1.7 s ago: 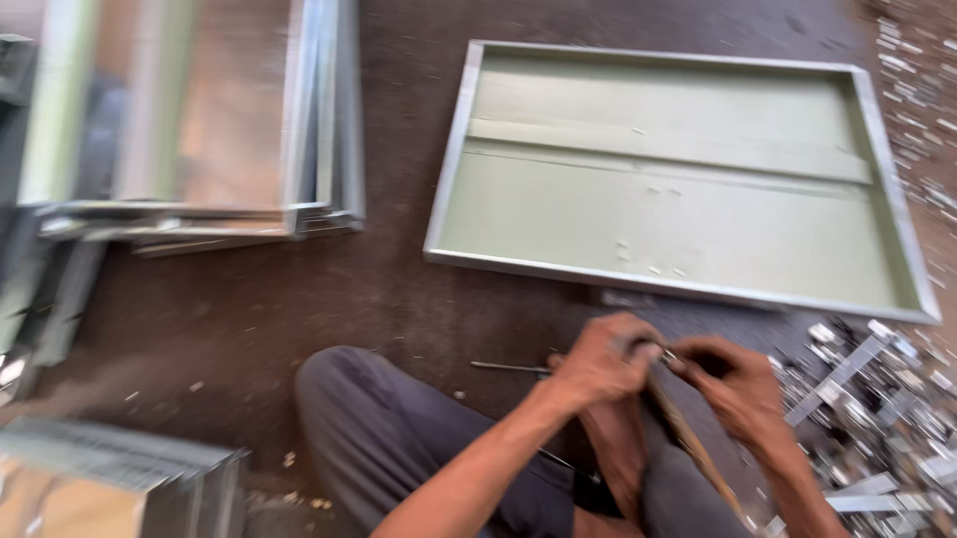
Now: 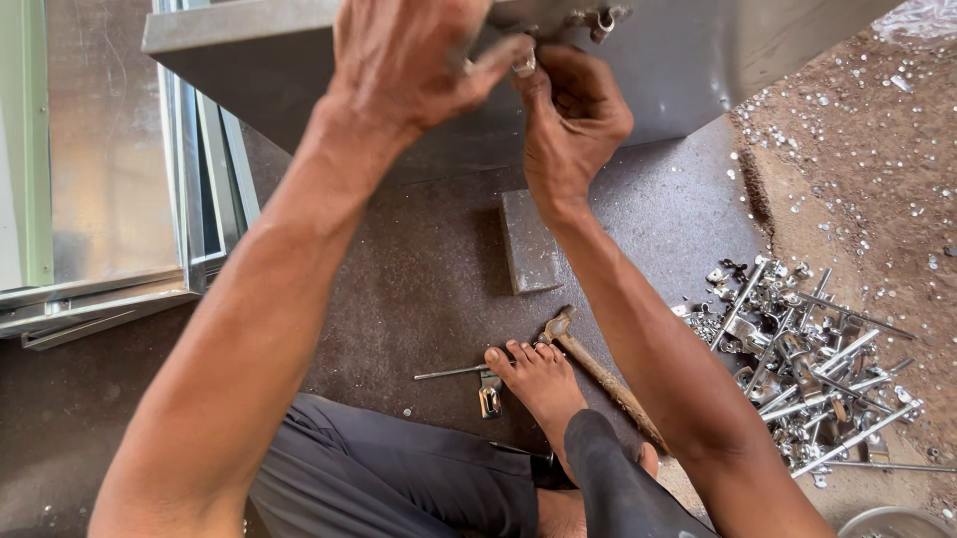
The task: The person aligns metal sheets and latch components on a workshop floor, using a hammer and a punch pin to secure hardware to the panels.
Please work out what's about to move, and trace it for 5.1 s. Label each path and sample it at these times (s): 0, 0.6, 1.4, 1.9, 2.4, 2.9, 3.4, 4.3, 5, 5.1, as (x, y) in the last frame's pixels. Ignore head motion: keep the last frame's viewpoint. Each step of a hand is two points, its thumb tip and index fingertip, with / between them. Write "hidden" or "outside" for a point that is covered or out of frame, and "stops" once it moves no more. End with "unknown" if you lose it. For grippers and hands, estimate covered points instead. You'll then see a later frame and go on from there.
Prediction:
green-backed sheet metal door panel: (553, 75) (540, 90) (524, 148) (562, 166) (553, 154) (553, 143) (555, 141) (527, 183) (551, 185) (552, 187)
wooden-handled hammer: (601, 374) (601, 374) (601, 374) (601, 374) (601, 374) (601, 374) (601, 374) (601, 374) (630, 381) (605, 332)
left hand: (520, 54)/outside (488, 136)/(489, 58) (508, 225)/(523, 231) (520, 247)/(519, 245) (520, 235)/(516, 236) (518, 226)/(518, 224) (522, 216)/(518, 218) (531, 306)/(533, 289) (531, 311)/(524, 294) (535, 311)/(533, 303)
right hand: (528, 62)/(543, 49) (566, 131)/(542, 119) (573, 218)/(564, 213) (577, 244)/(577, 247) (572, 233)/(572, 238) (574, 224)/(571, 228) (574, 217)/(586, 225) (595, 298)/(627, 277) (679, 445)/(679, 424) (657, 414)/(655, 410)

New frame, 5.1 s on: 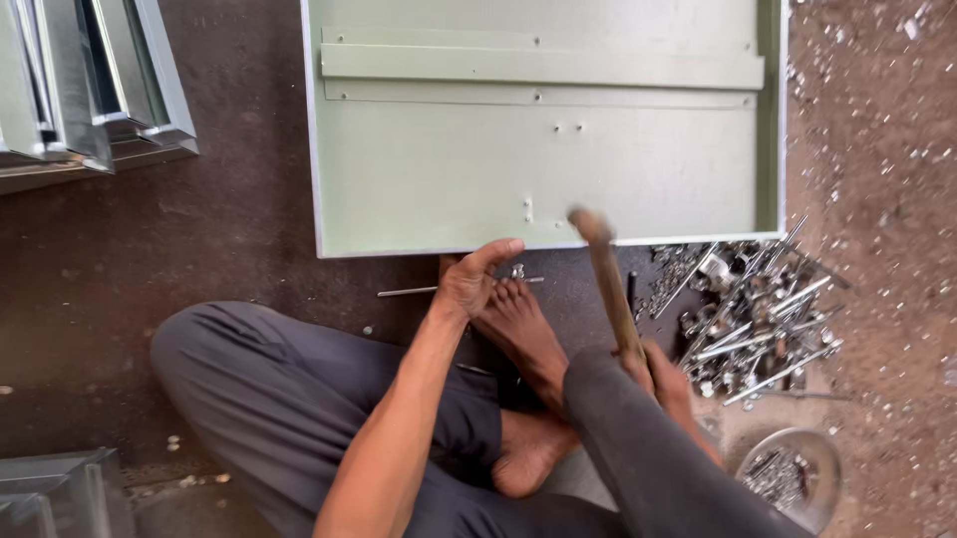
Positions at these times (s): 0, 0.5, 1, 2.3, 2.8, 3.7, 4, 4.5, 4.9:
green-backed sheet metal door panel: (547, 102) (539, 116) (539, 110) (558, 62) (566, 73) (542, 72) (546, 74) (553, 83) (554, 76)
wooden-handled hammer: (613, 291) (610, 258) (633, 257) (663, 391) (663, 391) (620, 274) (612, 251) (681, 221) (839, 234)
left hand: (517, 247)/(513, 237) (511, 253)/(502, 233) (501, 249)/(500, 225) (506, 182)/(501, 186) (486, 201)/(521, 202) (403, 179)/(367, 167) (404, 179)/(365, 165) stops
right hand: (629, 359)/(625, 353) (607, 318)/(600, 324) (590, 296)/(586, 305) (543, 241)/(548, 205) (573, 217)/(572, 197) (642, 348)/(637, 333) (624, 318)/(610, 321) (649, 320)/(639, 326) (659, 346)/(640, 330)

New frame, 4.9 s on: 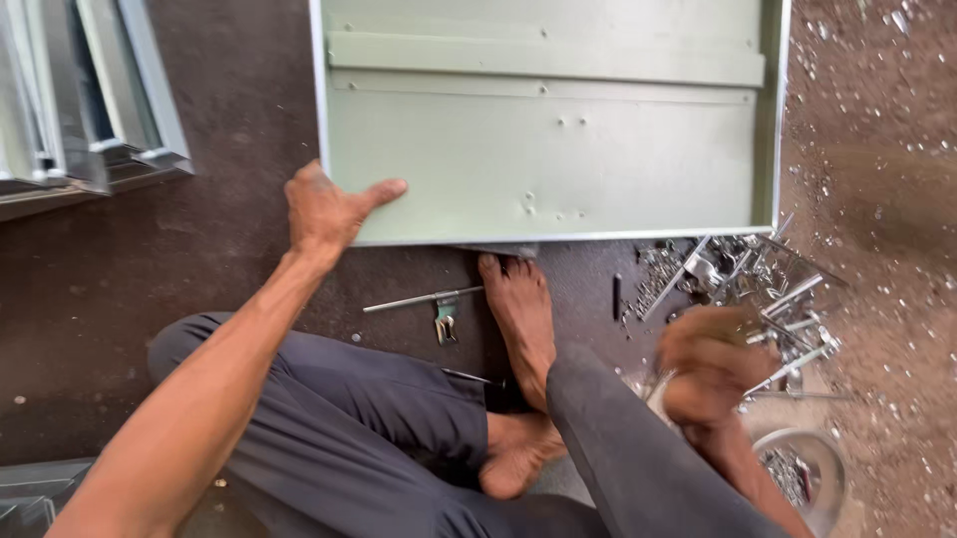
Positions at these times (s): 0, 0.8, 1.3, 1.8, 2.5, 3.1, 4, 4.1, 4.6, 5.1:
green-backed sheet metal door panel: (550, 93) (569, 92) (597, 42) (626, 92) (548, 124) (548, 124) (548, 124) (548, 124) (548, 124) (540, 149)
wooden-handled hammer: (822, 254) (601, 310) (635, 344) stops
steel sliding latch bolt with hasp: (441, 302) (441, 302) (441, 302) (416, 299) (322, 209) (538, 86) (520, 113) (542, 105) (487, 69) (477, 111)
left hand: (407, 192)/(361, 178) (424, 223)/(447, 112) (511, 50)/(490, 71) (497, 302)/(498, 281) (329, 207)/(320, 202) (571, 105)/(569, 102) (559, 125)/(554, 118) (574, 120)/(571, 118) (517, 77)/(521, 81) (499, 125)/(494, 120)
right hand: (647, 360)/(629, 343) (624, 350)/(637, 332) (570, 296)/(557, 283) (664, 234)/(648, 234) (727, 284)/(721, 282) (684, 285)/(690, 270) (742, 250)/(740, 242) (747, 240)/(745, 233) (710, 234)/(713, 233) (607, 126)/(609, 122)

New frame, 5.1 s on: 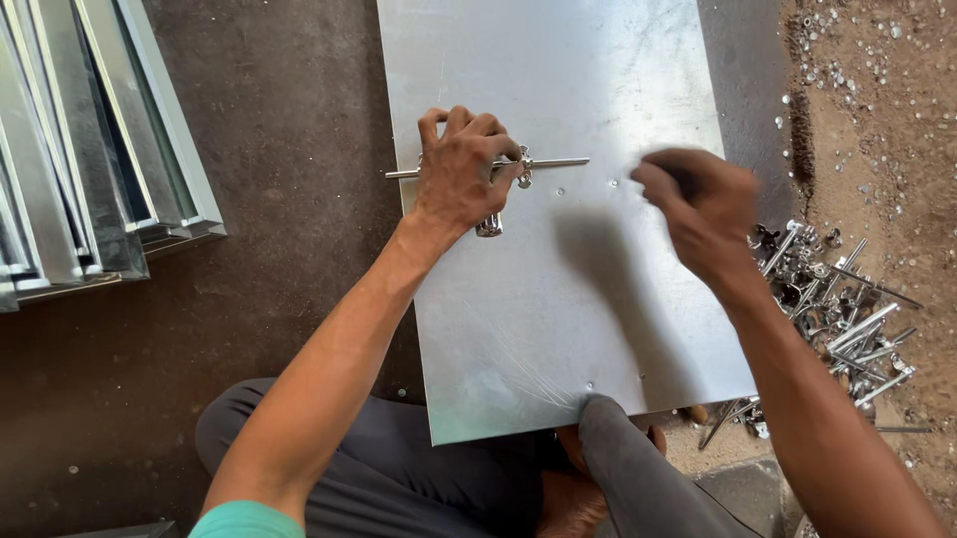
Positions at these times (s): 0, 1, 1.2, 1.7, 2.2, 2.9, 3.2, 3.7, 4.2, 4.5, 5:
green-backed sheet metal door panel: (565, 202) (552, 200) (553, 203) (555, 210) (553, 199) (742, 200) (826, 98) (524, 168) (502, 110) (509, 83) (490, 145)
wooden-handled hammer: (694, 414) (694, 414) (694, 414) (694, 414) (694, 414) (694, 414) (694, 414) hidden hidden hidden (640, 357)
steel sliding latch bolt with hasp: (493, 169) (481, 167) (478, 172) (481, 178) (473, 178) (915, 110) (716, 251) (599, 334) (572, 279) (560, 241) (537, 332)
left hand: (519, 170)/(513, 164) (515, 167)/(515, 151) (518, 173)/(515, 161) (518, 176)/(518, 165) (419, 202)/(392, 184) (758, 394)/(791, 33) (639, 316)/(736, 255) (475, 295)/(492, 271) (494, 170)/(520, 150) (454, 124)/(487, 102) (472, 222)/(499, 216)
right hand: (641, 172)/(643, 163) (538, 120)/(535, 113) (542, 156)/(535, 150) (529, 176)/(565, 139) (528, 174)/(527, 151) (940, 28)/outside (763, 133)/(731, 102) (621, 219)/(577, 202) (540, 296)/(576, 233) (508, 240)/(556, 190) (624, 360)/(656, 330)

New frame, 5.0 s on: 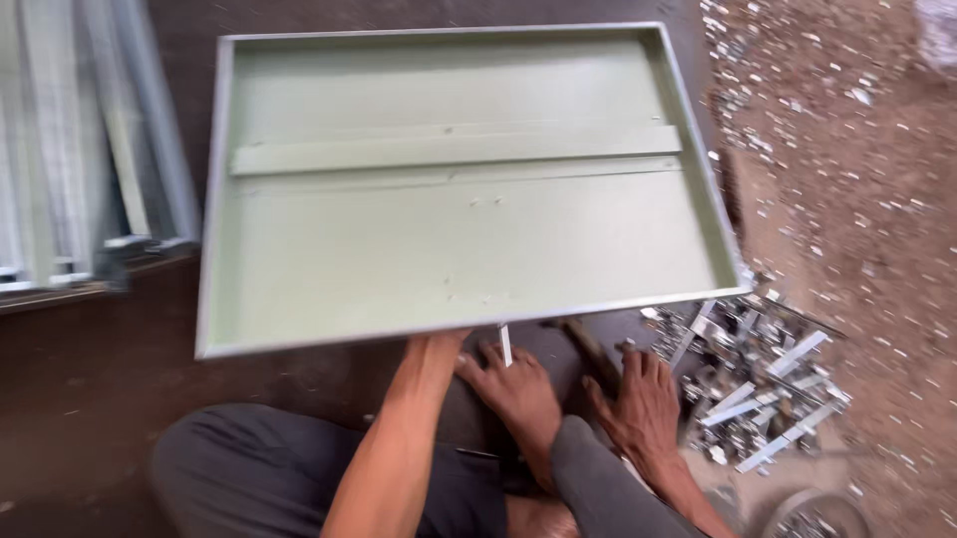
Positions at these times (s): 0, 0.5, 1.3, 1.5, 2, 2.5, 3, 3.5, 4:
green-backed sheet metal door panel: (461, 182) (453, 199) (463, 205) (462, 196) (463, 196) (514, 184) (529, 192) (522, 180) (527, 183)
wooden-handled hammer: (595, 356) (633, 383) (562, 269) (770, 340) (567, 275) (662, 230) (655, 257) (628, 243) (576, 281)
steel sliding latch bolt with hasp: (505, 344) (500, 360) (510, 357) (512, 347) (511, 348) (556, 341) (545, 343) stops
left hand: (446, 252)/(469, 248) (441, 268)/(463, 261) (448, 261)/(468, 253) (448, 262)/(467, 254) (455, 259)/(473, 249) (505, 277)/(520, 267) (534, 310)/(521, 249) (485, 321)/(542, 258) (489, 313)/(547, 257)
right hand: (586, 373)/(613, 345) (662, 465)/(657, 429) (594, 332)/(591, 331) (608, 336)/(602, 335) (593, 334)/(590, 365) (638, 311)/(658, 301) (628, 326)/(650, 315) (625, 326)/(616, 336) (621, 344)/(618, 369)

